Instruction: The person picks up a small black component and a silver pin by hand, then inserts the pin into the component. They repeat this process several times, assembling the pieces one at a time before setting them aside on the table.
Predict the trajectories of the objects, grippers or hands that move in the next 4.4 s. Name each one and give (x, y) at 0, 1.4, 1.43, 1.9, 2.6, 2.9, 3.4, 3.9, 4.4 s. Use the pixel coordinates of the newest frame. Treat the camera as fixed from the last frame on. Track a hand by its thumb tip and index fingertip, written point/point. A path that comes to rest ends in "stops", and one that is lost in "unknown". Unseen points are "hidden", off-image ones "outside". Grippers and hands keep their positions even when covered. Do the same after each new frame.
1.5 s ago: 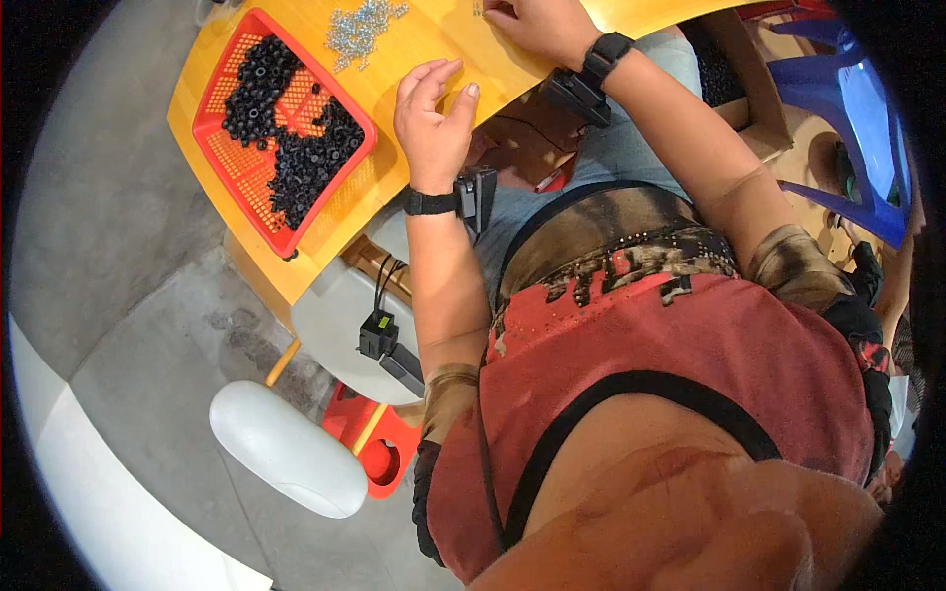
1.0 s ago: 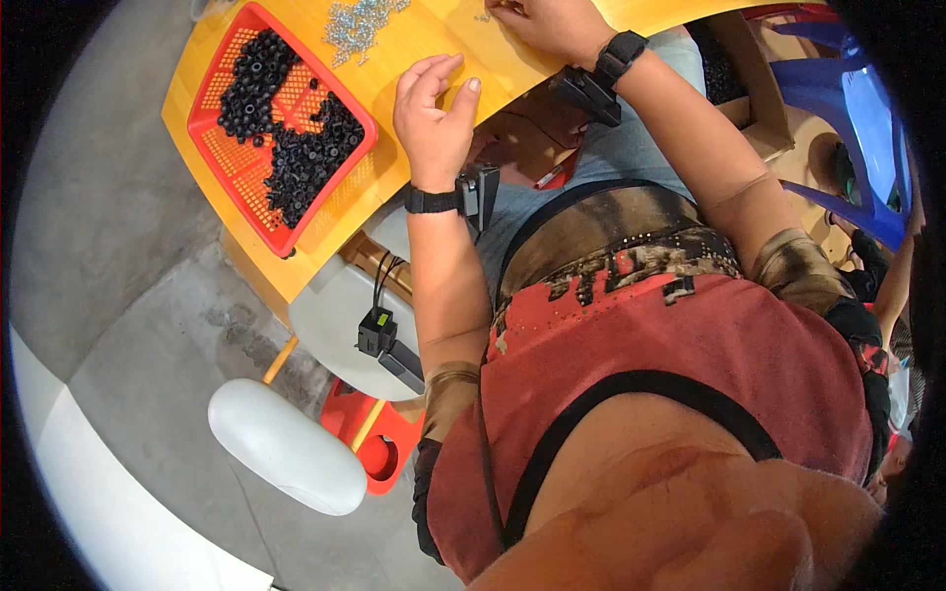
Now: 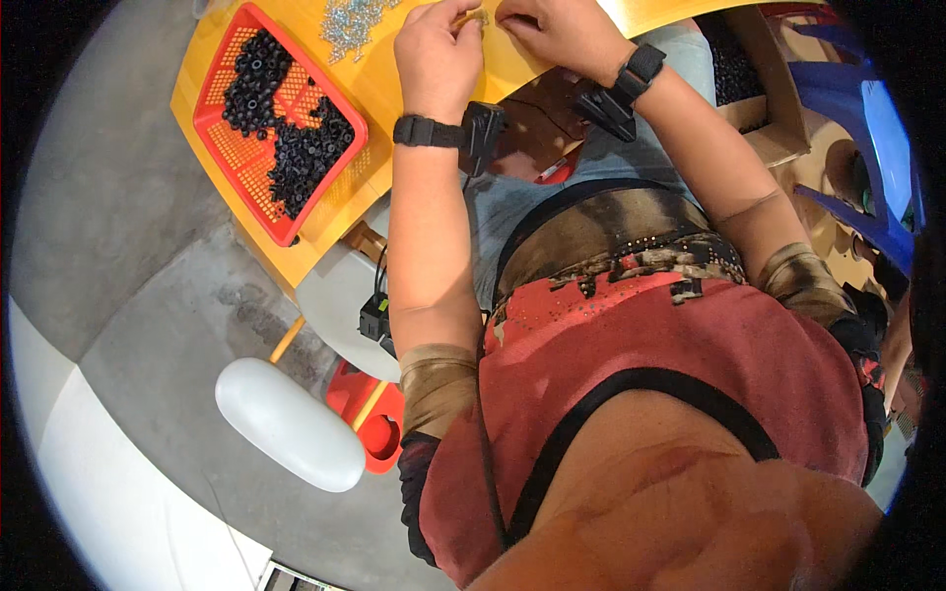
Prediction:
small silver pin: (482, 19) (476, 20) (478, 20) (484, 16) (489, 34) (491, 41) (493, 50) (437, 69) (448, 73)
left hand: (463, 20)/(465, 9) (468, 26)/(461, 18) (469, 25)/(462, 18) (483, 24)/(476, 20) (437, 34)/(417, 32) (433, 40)/(408, 35) (359, 179)/(339, 168) (305, 243)/(298, 237) (243, 168)/(243, 166)
right hand: (507, 17)/(507, 9) (483, 19)/(490, 12) (484, 19)/(491, 12) (486, 17)/(488, 11) (491, 25)/(499, 17) (498, 23)/(503, 17) (506, 15)/(506, 6) (468, 33)/(469, 27) (476, 53)/(476, 49)

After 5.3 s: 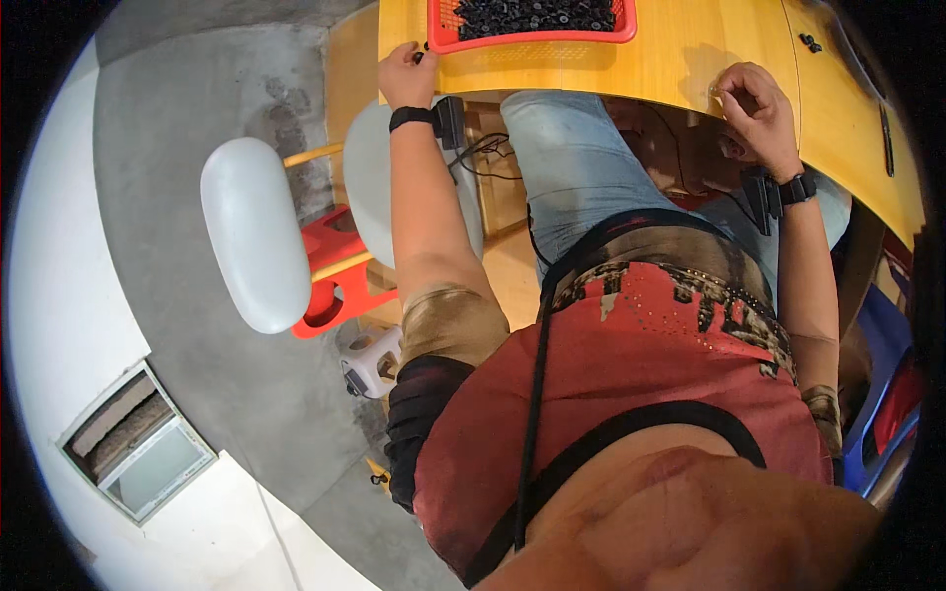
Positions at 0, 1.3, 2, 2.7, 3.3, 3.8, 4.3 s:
small black round component: (418, 56) (838, 121) (866, 148) (870, 146) (874, 144) hidden hidden
right hand: (724, 93)/(727, 86) (675, 54)/(679, 40) (696, 78)/(702, 70) (685, 82)/(692, 73) (694, 69)/(698, 60) (722, 80)/(728, 72) (718, 78)/(723, 73)

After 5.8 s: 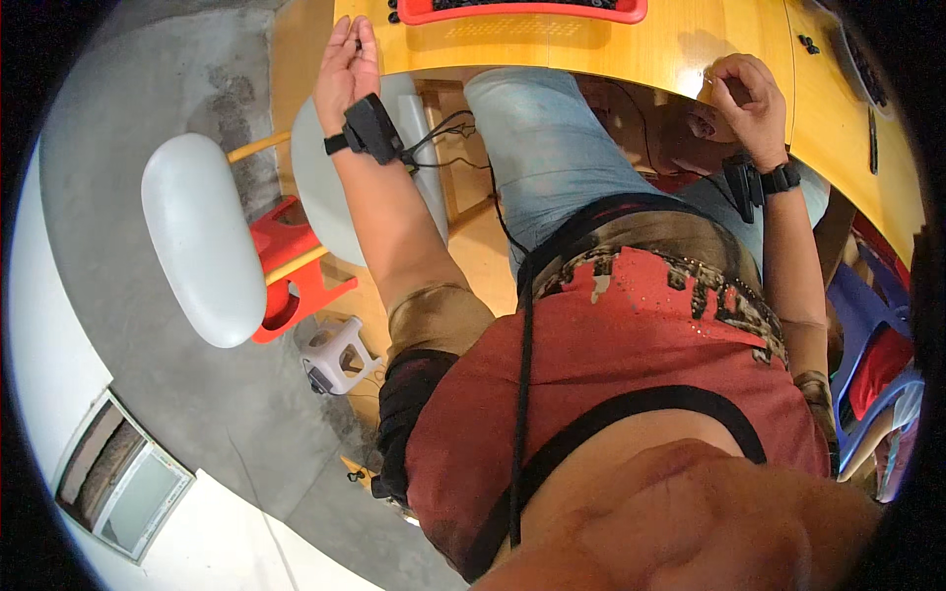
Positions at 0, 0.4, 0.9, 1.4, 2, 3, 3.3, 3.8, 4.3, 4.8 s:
small black round component: (358, 44) (381, 52) (525, 19) (591, 26) (732, 88) (359, 37) (350, 39) (376, 31) stops
small black round component: (393, 16) (393, 16) (393, 16) (393, 16) (393, 16) (393, 16) (393, 16) (393, 16) (360, 20) (422, 15)
left hand: (343, 37)/(341, 21) (397, 45)/(368, 28) (463, 26)/outside (464, 32)/outside (463, 40)/(441, 2) (379, 59)/(372, 53) (365, 34)/(351, 34) (404, 15)/(381, 5) (379, 20)/(359, 18) (427, 20)/(400, 2)
right hand: (715, 78)/(721, 73) (712, 73)/(716, 66) (708, 64)/(713, 59) (700, 63)/(706, 56) (699, 63)/(703, 56) (701, 65)/(706, 59) (710, 66)/(715, 61) (718, 72)/(724, 67) (712, 69)/(715, 64) (709, 66)/(715, 60)

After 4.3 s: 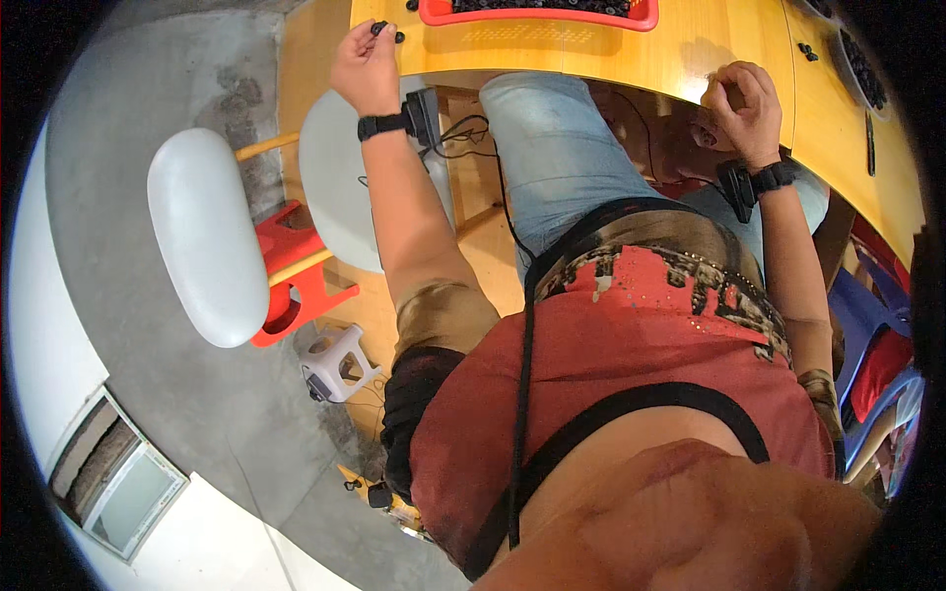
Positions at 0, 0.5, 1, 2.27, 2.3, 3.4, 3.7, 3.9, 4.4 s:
small black round component: (378, 27) (444, 23) (488, 17) (423, 4) stops
small black round component: (412, 4) (412, 4) (412, 4) (412, 4) (412, 4) (394, 13) (388, 16) (407, 14) (416, 10)
left hand: (394, 28)/(375, 25) (445, 29)/(420, 10) (494, 28)/(466, 3) (388, 21)/(392, 14) (399, 15)/(401, 8) (410, 2)/outside (367, 22)/(400, 10) (384, 24)/(408, 7) (398, 25)/(409, 1)
right hand: (715, 80)/(718, 76) (712, 77)/(718, 72) (707, 73)/(712, 67) (746, 96)/(752, 92) (748, 97)/(753, 93) (741, 98)/(747, 94) (741, 96)/(747, 91) (739, 94)/(744, 90) (731, 91)/(735, 85)

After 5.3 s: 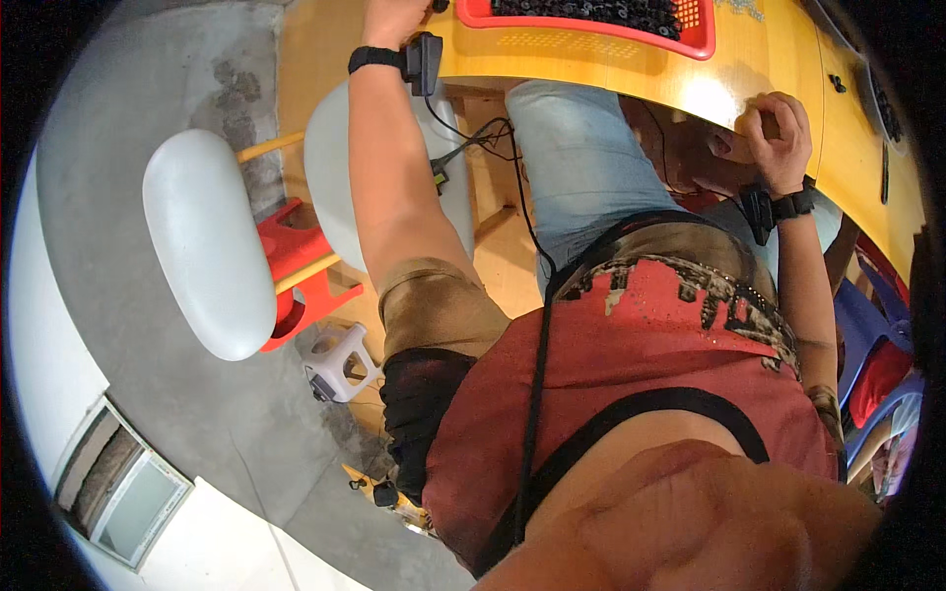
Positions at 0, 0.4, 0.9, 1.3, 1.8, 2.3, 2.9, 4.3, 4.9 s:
small silver pin: hidden hidden hidden hidden hidden (749, 137) (779, 160) (778, 163) (804, 180)
small black round component: (440, 4) (440, 4) (444, 1) (419, 6) (750, 58) (864, 189) (873, 217) (873, 224) (870, 239)
small black round component: hidden hidden (423, 6) (375, 27) outside (658, 30) hidden (749, 90) (749, 92)
left hand: outside (444, 6)/outside (438, 9)/(433, 3) (417, 18)/(398, 9) (564, 8)/outside (707, 73)/(704, 39) (772, 106)/(770, 93) (778, 111)/(777, 87) (781, 122)/(785, 97)
right hand: (751, 108)/(758, 102) (756, 110)/(761, 102) (749, 105)/(755, 99) (747, 104)/(753, 99) (732, 89)/(737, 83) (750, 139)/(754, 140) (782, 176)/(786, 170) (778, 160)/(783, 155) (805, 203)/(807, 192)

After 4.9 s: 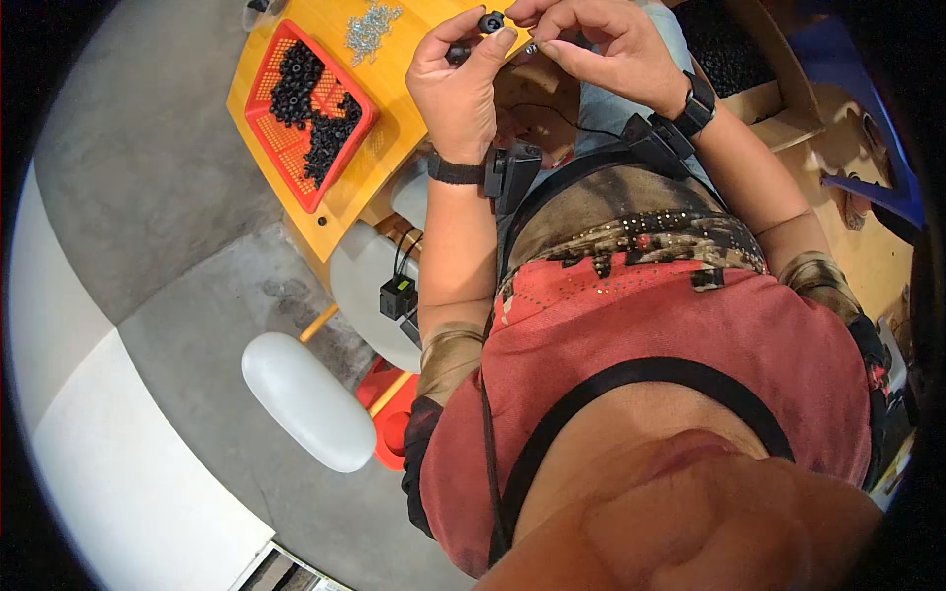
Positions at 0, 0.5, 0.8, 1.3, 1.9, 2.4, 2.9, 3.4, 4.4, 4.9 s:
small silver pin: (531, 49) (490, 52) (495, 40) hidden hidden hidden hidden hidden hidden hidden
small black round component: (491, 22) (459, 28) (467, 29) (434, 49) (449, 25) (479, 13) (501, 23) (500, 38) (473, 38) (455, 20)
small black round component: (457, 55) (429, 62) hidden hidden hidden hidden hidden hidden hidden hidden
left hand: (496, 35)/(476, 16) (459, 42)/(446, 25) (448, 37)/(457, 28) (411, 57)/(433, 44) (433, 33)/(443, 22) (462, 20)/(472, 9) (482, 31)/(494, 16) (484, 48)/(493, 21) (455, 50)/(463, 23) (455, 38)/(439, 12)
right hand: (558, 59)/(553, 47) (520, 59)/(514, 47) (508, 42)/(509, 33) outside outside outside (505, 29)/(493, 16) (508, 45)/(499, 29) (472, 56)/(495, 39) (462, 18)/(483, 38)

